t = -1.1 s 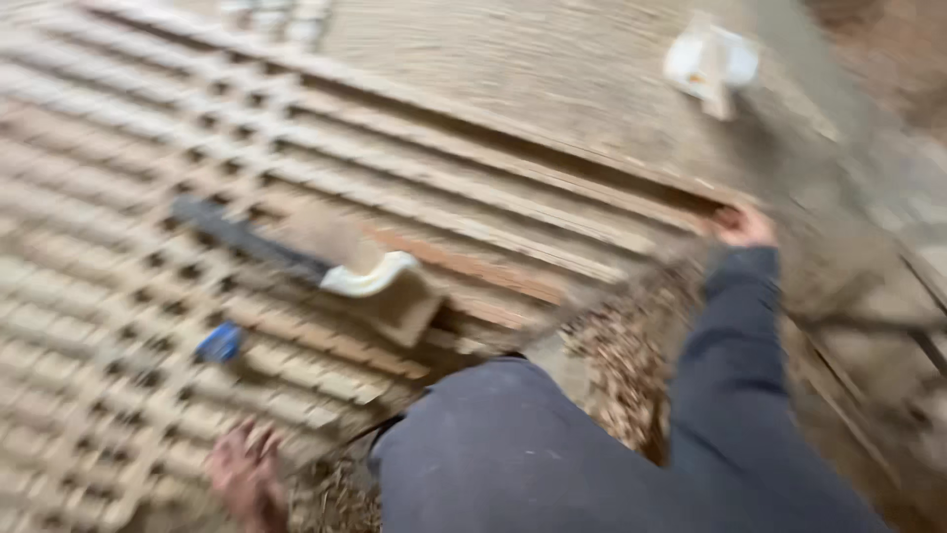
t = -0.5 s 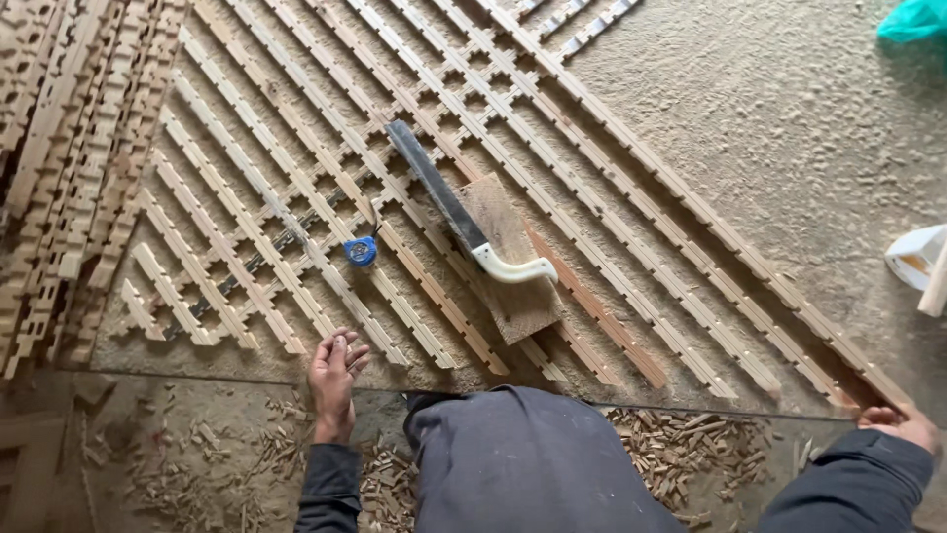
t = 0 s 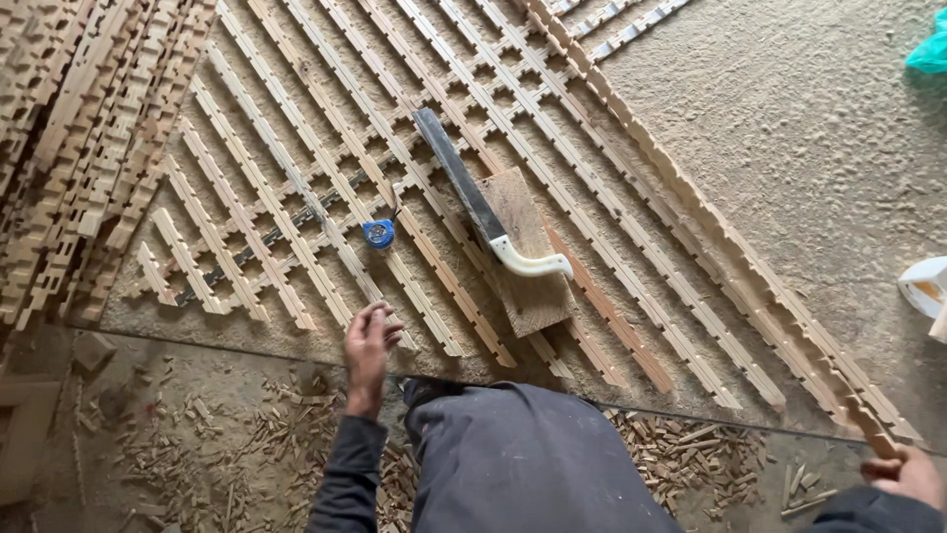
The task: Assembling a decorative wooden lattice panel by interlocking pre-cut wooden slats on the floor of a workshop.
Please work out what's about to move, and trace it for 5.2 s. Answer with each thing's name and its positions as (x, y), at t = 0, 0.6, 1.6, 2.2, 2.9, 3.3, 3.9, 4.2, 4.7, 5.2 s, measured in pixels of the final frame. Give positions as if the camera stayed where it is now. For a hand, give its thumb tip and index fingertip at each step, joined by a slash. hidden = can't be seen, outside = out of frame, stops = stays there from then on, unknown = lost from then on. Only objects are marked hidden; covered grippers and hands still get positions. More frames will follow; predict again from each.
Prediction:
long notched wooden slat: (681, 192) (598, 183) (290, 251) (332, 119) (367, 131) (379, 141) (416, 173) (411, 171) (428, 174) (421, 178)
hand saw with white handle: (481, 212) (481, 212) (481, 212) (476, 192) (603, 242) (551, 306) (535, 324) (542, 304) (539, 311) (532, 315)
left hand: (381, 312)/(389, 302) (633, 254)/(622, 258) (117, 200)/(60, 161) (469, 253)/(466, 246) (477, 241)/(435, 224) (512, 250)/(475, 219) (490, 241)/(474, 210) (489, 275)/(490, 256) (489, 239)/(471, 210) (480, 242)/(465, 212)
right hand: (882, 468)/(882, 448) (665, 515)/(666, 515) (651, 411)/(651, 389) (488, 258)/(487, 238) (554, 324)/(600, 286) (527, 403)/(547, 369) (536, 417)/(542, 380) (539, 390)/(544, 357) (540, 408)/(543, 374) (538, 411)/(541, 381)

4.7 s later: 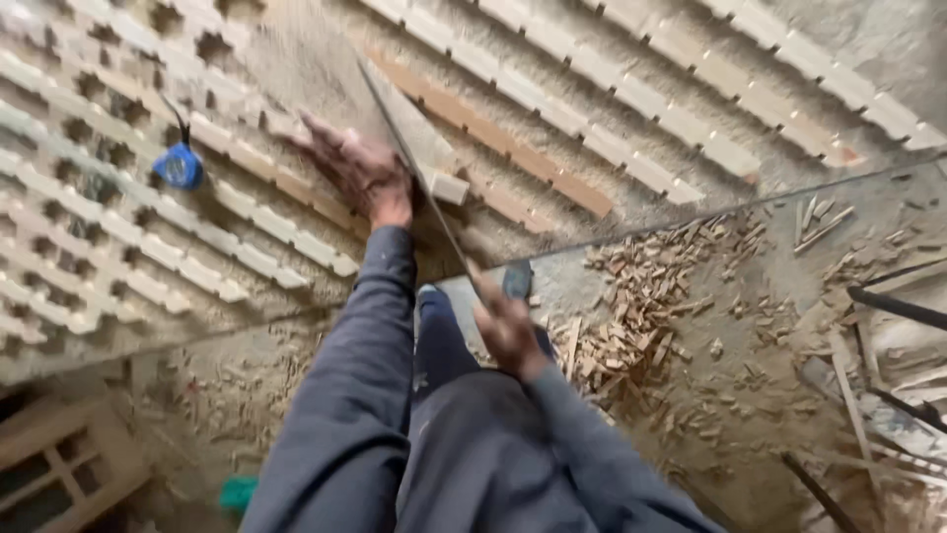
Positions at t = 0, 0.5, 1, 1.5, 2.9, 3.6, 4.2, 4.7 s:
long notched wooden slat: (200, 84) (206, 90) (206, 82) (216, 88) outside outside outside outside
hand saw with white handle: (435, 207) (438, 207) (486, 288) (480, 286) (366, 129) stops
left hand: (346, 132)/(295, 107) (346, 137)/(296, 110) (349, 133)/(297, 111) (351, 119)/(296, 95) (482, 203)/(491, 183) (599, 213)/(589, 183) (621, 207)/(614, 182) (615, 193)/(602, 167)
right hand: (479, 312)/(472, 274) (486, 308)/(481, 274) (530, 394)/(525, 358) (517, 381)/(512, 341) (408, 223)/(397, 153) (874, 58)/(887, 16) (865, 15)/outside (835, 12)/outside

